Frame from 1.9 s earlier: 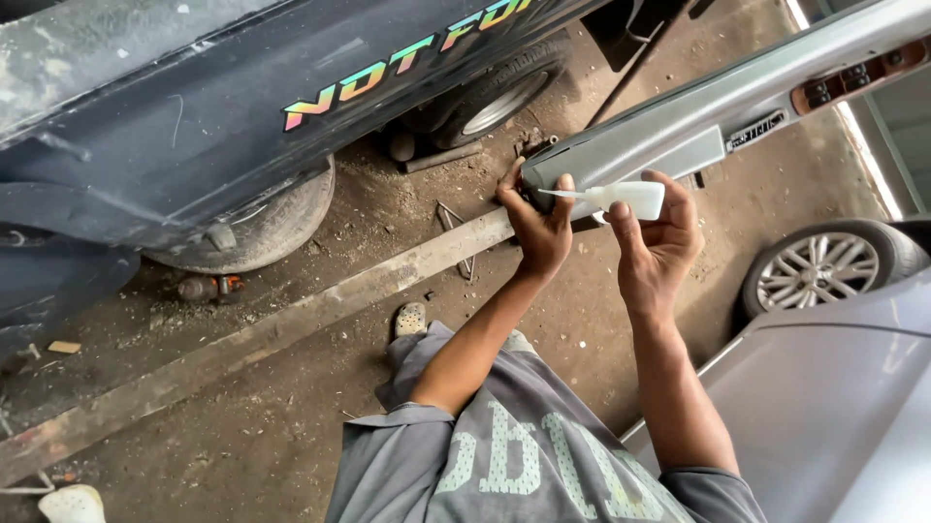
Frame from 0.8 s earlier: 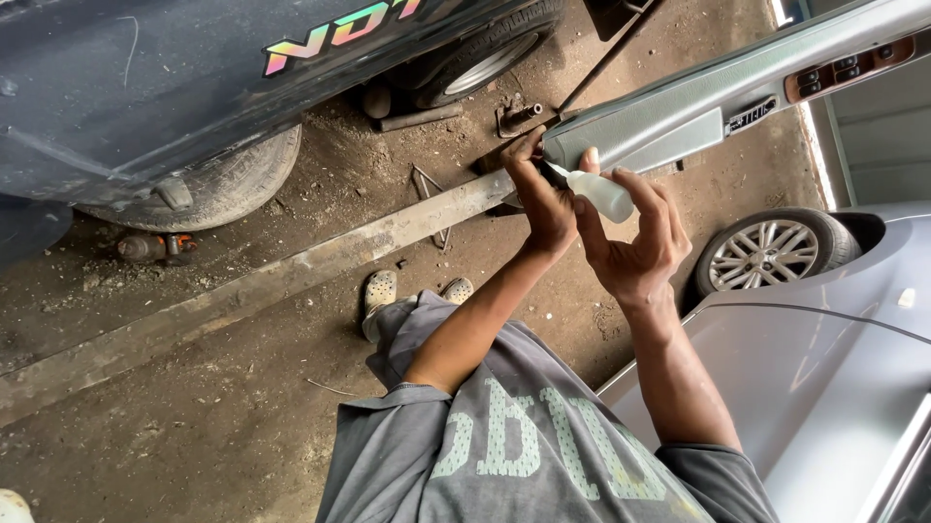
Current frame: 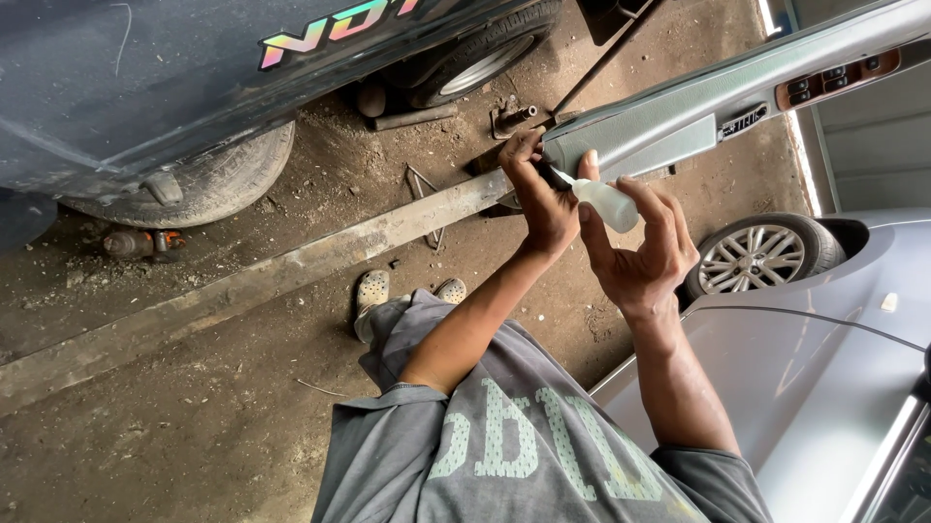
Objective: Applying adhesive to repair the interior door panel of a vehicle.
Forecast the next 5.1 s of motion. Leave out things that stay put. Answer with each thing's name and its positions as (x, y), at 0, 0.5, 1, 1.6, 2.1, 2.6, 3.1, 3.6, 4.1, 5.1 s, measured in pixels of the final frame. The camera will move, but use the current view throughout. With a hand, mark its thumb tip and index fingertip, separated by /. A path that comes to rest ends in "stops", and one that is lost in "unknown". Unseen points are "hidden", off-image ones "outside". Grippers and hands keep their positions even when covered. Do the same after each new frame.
small white glue bottle: (605, 203) (612, 211) (617, 214) (615, 203) (610, 190) (614, 198) (605, 187) (603, 187) (611, 196) (678, 83)
gray interior car door panel: (717, 102) (714, 108) (711, 108) (711, 105) (710, 107) (710, 107) (709, 105) (713, 104) (707, 101) (750, 113)
right hand: (586, 206)/(626, 182) (593, 212)/(633, 188) (596, 214)/(639, 191) (595, 204)/(637, 180) (589, 193)/(631, 164) (594, 198)/(634, 170) (585, 190)/(624, 160) (583, 191)/(623, 160) (591, 199)/(629, 167) (685, 87)/(696, 58)

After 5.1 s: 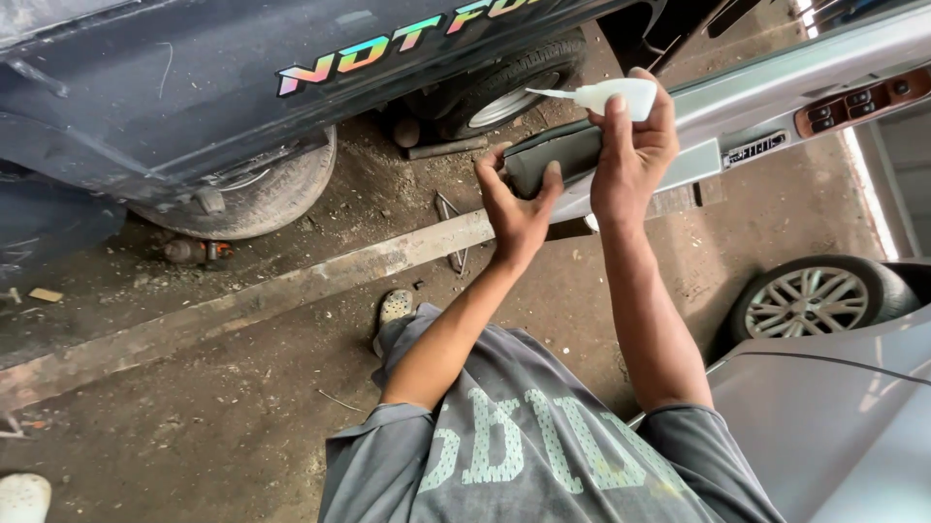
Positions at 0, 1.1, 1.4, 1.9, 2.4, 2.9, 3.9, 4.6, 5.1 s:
small white glue bottle: (615, 97) (660, 97) (664, 101) (661, 105) (662, 102) (676, 116) (665, 116) stops
gray interior car door panel: (713, 123) (802, 132) stops
left hand: (556, 171)/(505, 149) (460, 108)/(475, 97) (532, 118)/(546, 95) (551, 53)/(560, 73) (542, 91)/(549, 63) (566, 212)/(565, 180) (387, 286)/(397, 282) (446, 194)/(440, 176) (447, 90)/(509, 105)
right hand: (619, 100)/(632, 73) (664, 93)/(672, 75) (676, 100)/(674, 77) (673, 102)/(671, 80) (675, 101)/(672, 78) (690, 116)/(688, 97) (680, 114)/(676, 96) stops

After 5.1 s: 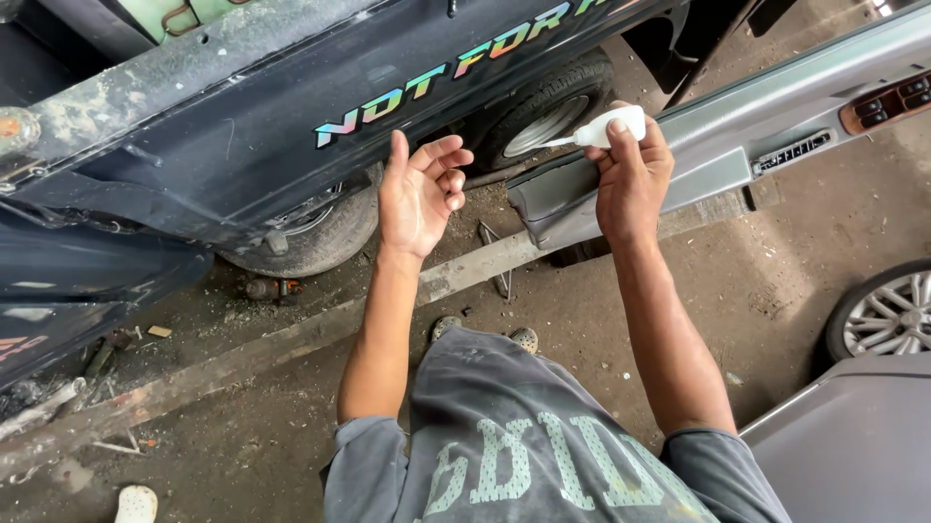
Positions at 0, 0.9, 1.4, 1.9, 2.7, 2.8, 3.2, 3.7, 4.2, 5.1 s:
small white glue bottle: (611, 128) (629, 135) (627, 134) (630, 133) (633, 138) (632, 138) (633, 138) (636, 137) (647, 134) (664, 164)
gray interior car door panel: (723, 139) (723, 139) (723, 139) (723, 139) (723, 139) (723, 139) (723, 139) (723, 139) (752, 129) (723, 123)
left hand: (393, 137)/(457, 141) (453, 181)/(439, 141) (462, 176)/(440, 155) (459, 167)/(441, 160) (432, 154)/(450, 147) (421, 144)/(456, 139) (426, 143)/(461, 134) (544, 374)/(541, 359) (586, 184)/(592, 145) (596, 191)/(595, 132)
right hand: (622, 123)/(615, 106) (639, 132)/(635, 113) (638, 130)/(634, 113) (639, 130)/(636, 113) (641, 135)/(639, 118) (641, 135)/(639, 118) (643, 135)/(638, 117) (646, 136)/(644, 116) (660, 136)/(652, 115) (674, 163)/(666, 142)

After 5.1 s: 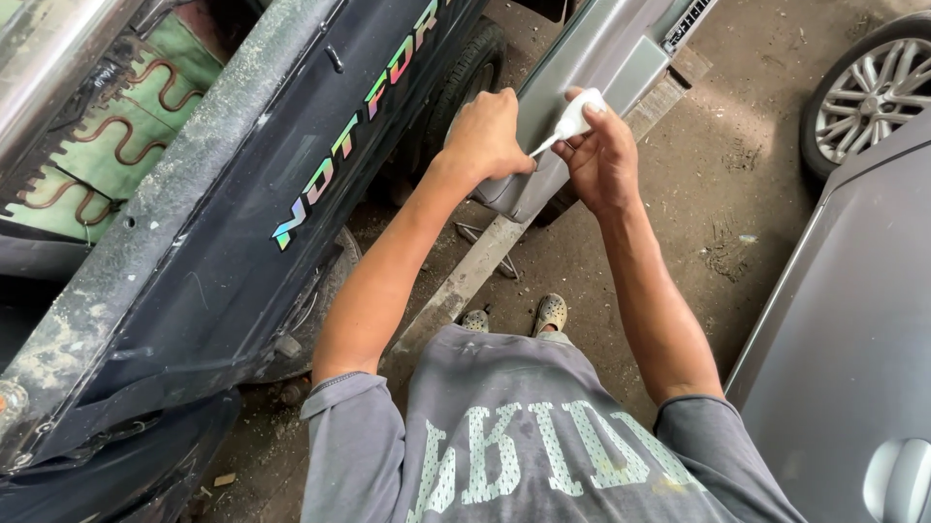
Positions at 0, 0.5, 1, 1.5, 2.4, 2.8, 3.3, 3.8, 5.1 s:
small white glue bottle: (579, 115) (568, 159) (557, 158) (551, 157) (567, 137) (578, 130) (588, 127) (552, 151) (543, 42)
left hand: (532, 170)/(503, 115) (542, 162)/(511, 107) (539, 155)/(514, 105) (533, 156)/(510, 108) (528, 146)/(517, 111) (523, 146)/(513, 114) (518, 149)/(509, 117) (519, 146)/(508, 113) (510, 143)/(499, 105)
right hand: (587, 111)/(570, 93) (562, 159)/(566, 132) (546, 161)/(560, 128) (535, 164)/(550, 127) (555, 142)/(571, 108) (566, 133)/(583, 102) (577, 129)/(596, 99) (543, 156)/(555, 124) (550, 33)/(542, 22)

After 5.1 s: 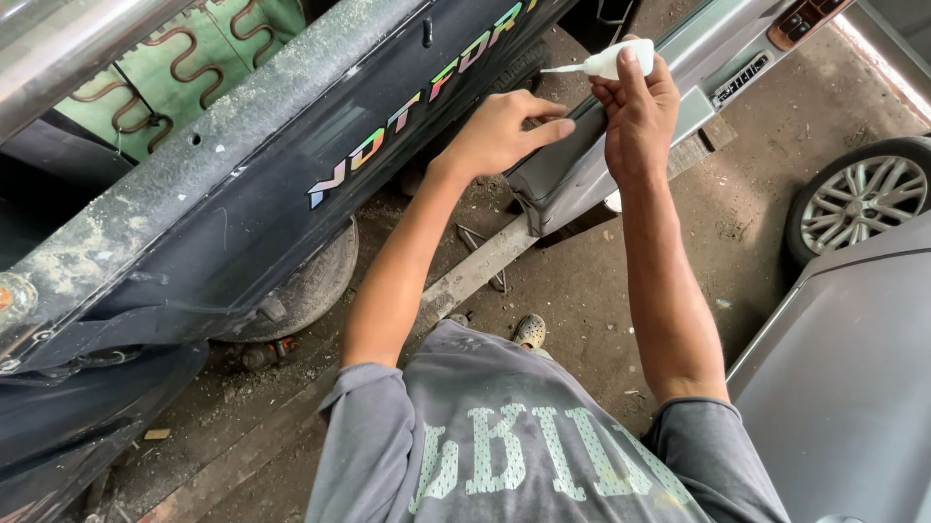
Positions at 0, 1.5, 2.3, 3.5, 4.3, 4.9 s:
small white glue bottle: (620, 60) (608, 61) (567, 168) (544, 210) (557, 218) (666, 201)
gray interior car door panel: (689, 80) (678, 76) (655, 86) (649, 90) (655, 89) (653, 96)
left hand: (569, 145)/(559, 109) (554, 215)/(500, 156) (557, 216)/(508, 157) (556, 217)/(508, 159) (559, 217)/(510, 157) (561, 210)/(508, 154)
right hand: (631, 52)/(622, 41) (618, 55)/(607, 49) (566, 167)/(577, 138) (539, 212)/(556, 180) (550, 213)/(570, 187) (659, 208)/(671, 184)

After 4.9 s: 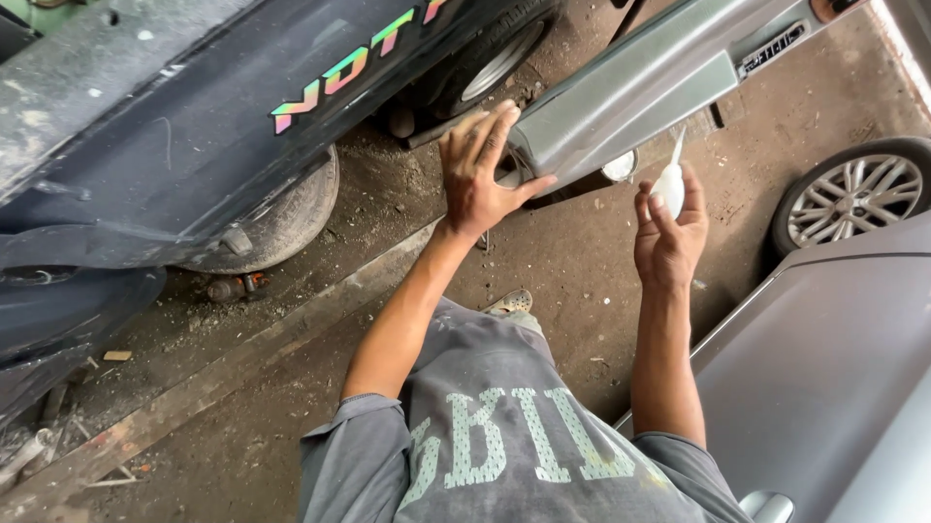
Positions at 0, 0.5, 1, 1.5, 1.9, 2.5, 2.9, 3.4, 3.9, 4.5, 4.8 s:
small white glue bottle: (668, 189) (593, 249) (602, 221) (612, 193) (619, 170) hidden hidden hidden hidden hidden hidden
gray interior car door panel: (676, 70) (687, 90) (631, 120) (627, 105) (609, 97) (606, 95) (603, 95) (600, 98) (602, 102) (613, 96) (614, 100)
left hand: (554, 182)/(507, 110) (593, 169)/(548, 99) (592, 170)/(554, 107) (576, 181)/(565, 108) (542, 184)/(535, 122) (539, 190)/(516, 130) (539, 191)/(515, 128) (537, 192)/(515, 127) (543, 189)/(518, 126) (557, 181)/(525, 119) (558, 180)/(524, 122)
right hand: (657, 197)/(674, 172) (567, 266)/(573, 255) (503, 257)/(507, 252) (522, 255)/(524, 235) (629, 195)/(635, 194) (625, 171)/(631, 162) (629, 175)/(631, 166) (631, 180)/(634, 168) (631, 177)/(624, 176) (631, 173)/(626, 173) (632, 172)/(626, 183)

